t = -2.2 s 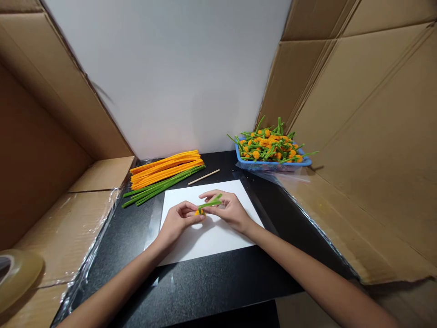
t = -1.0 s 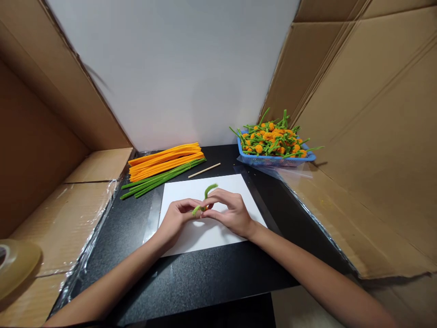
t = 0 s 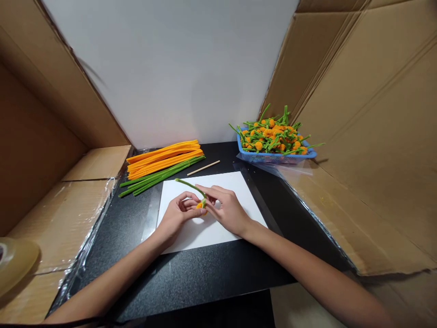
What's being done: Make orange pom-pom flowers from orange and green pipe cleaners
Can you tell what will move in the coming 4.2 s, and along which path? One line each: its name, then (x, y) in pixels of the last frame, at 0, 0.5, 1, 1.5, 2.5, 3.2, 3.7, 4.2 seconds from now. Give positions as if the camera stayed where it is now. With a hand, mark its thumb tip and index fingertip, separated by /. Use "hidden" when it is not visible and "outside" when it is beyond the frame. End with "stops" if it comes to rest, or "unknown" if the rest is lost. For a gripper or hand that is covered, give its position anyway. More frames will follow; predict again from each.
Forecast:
left hand: (206, 211)/(199, 202) (203, 206)/(197, 199) (202, 204)/(197, 201) stops
right hand: (204, 201)/(193, 187) (202, 198)/(200, 193) (202, 198)/(201, 199) (202, 206)/(197, 207) (204, 208)/(202, 206) (203, 197)/(205, 200) (203, 195)/(206, 193) (204, 193)/(210, 189)

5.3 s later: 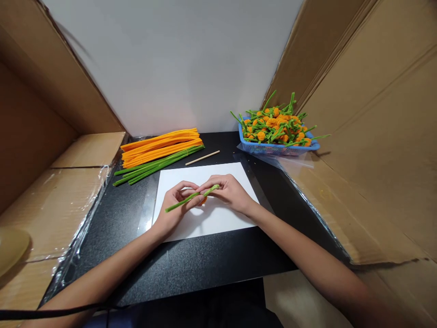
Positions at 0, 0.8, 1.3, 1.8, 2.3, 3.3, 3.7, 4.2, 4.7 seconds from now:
left hand: (204, 196)/(199, 189) (206, 204)/(200, 194) (204, 200)/(200, 194) (201, 196)/(196, 192) (204, 199)/(201, 194) (207, 202)/(201, 191) (201, 196)/(200, 189) (196, 195)/(200, 193) (195, 193)/(197, 192)
right hand: (199, 191)/(197, 192) (198, 196)/(201, 194) (202, 192)/(205, 188) (202, 191)/(202, 195) (202, 194)/(203, 191) (198, 189)/(199, 191) (200, 192)/(200, 190) (200, 190)/(198, 187) (201, 193)/(195, 192)

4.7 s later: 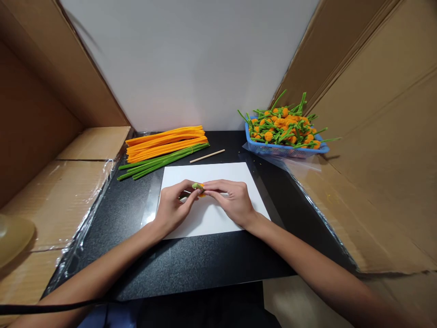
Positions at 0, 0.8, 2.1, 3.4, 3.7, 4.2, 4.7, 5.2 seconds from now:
orange pipe-cleaner flower with green stem: (199, 189) (202, 190) (197, 186) (207, 186) (210, 188) (206, 186) (206, 192) (209, 198)
left hand: (200, 191)/(201, 191) (201, 189)/(199, 190) (197, 190)/(199, 187) (199, 193)/(208, 190) (198, 192)/(208, 187) (203, 192)/(204, 192) (202, 197)/(204, 199) (205, 199)/(205, 203)
right hand: (206, 191)/(200, 190) (211, 192)/(203, 189) (205, 188)/(206, 190) (206, 184)/(205, 181) (206, 187)/(204, 183) (204, 188)/(204, 186) (205, 190)/(207, 197) (226, 170)/(219, 170)

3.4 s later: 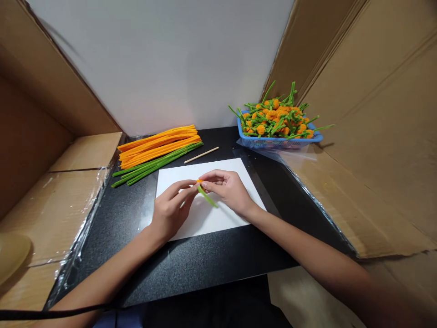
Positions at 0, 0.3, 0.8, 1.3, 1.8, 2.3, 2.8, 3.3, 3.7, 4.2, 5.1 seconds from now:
orange pipe-cleaner flower with green stem: (201, 186) (203, 187) (200, 186) (200, 191) (205, 197) (199, 187) (202, 188) (201, 185) (201, 186) (200, 188) (201, 190)
left hand: (193, 193)/(202, 189) (193, 192)/(202, 187) (198, 191)/(198, 192) (197, 197)/(199, 199) (201, 198)/(201, 203) (198, 190)/(198, 191) (194, 201)/(205, 198) (196, 198)/(202, 192) (194, 198)/(203, 193) (195, 198)/(203, 194) (194, 195)/(199, 194)
right hand: (199, 184)/(199, 181) (198, 187)/(197, 182) (197, 188)/(197, 185) (198, 190)/(201, 197) (216, 168)/(209, 168) (194, 190)/(197, 186) (201, 183)/(202, 183) (208, 181)/(203, 178) (203, 184)/(199, 182) (202, 188)/(199, 187) (202, 190)/(200, 189)

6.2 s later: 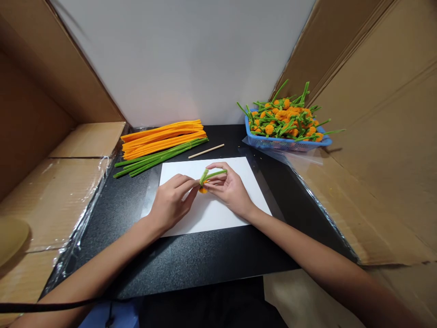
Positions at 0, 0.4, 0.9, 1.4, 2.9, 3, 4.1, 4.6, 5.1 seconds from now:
left hand: (197, 186)/(204, 185) (202, 191)/(208, 181) (202, 183)/(204, 180) (200, 184)/(197, 178) (199, 183)/(193, 181) (199, 183)/(193, 181) (202, 184)/(199, 178) (201, 185)/(199, 179) (203, 186)/(203, 179)
right hand: (202, 187)/(209, 171) (206, 182)/(213, 162) (205, 186)/(197, 173) (209, 183)/(199, 180) (195, 193)/(203, 181) (196, 193)/(202, 181) (210, 183)/(201, 181) (206, 181)/(204, 183) (208, 183)/(207, 182)

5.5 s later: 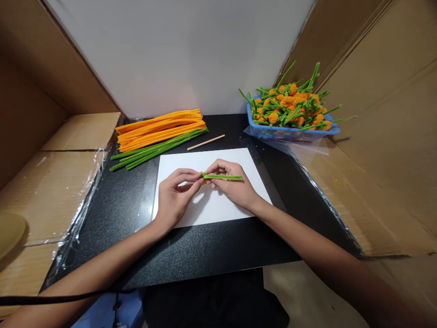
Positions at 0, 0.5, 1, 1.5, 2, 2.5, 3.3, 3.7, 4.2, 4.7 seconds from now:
left hand: (204, 182)/(204, 177) (204, 181)/(203, 173) (204, 181)/(203, 175) (202, 178)/(198, 172) (200, 177)/(197, 172) (204, 182)/(198, 176) (200, 180)/(202, 175) (198, 179)/(202, 178) (197, 179)/(204, 177) (194, 183)/(203, 180)

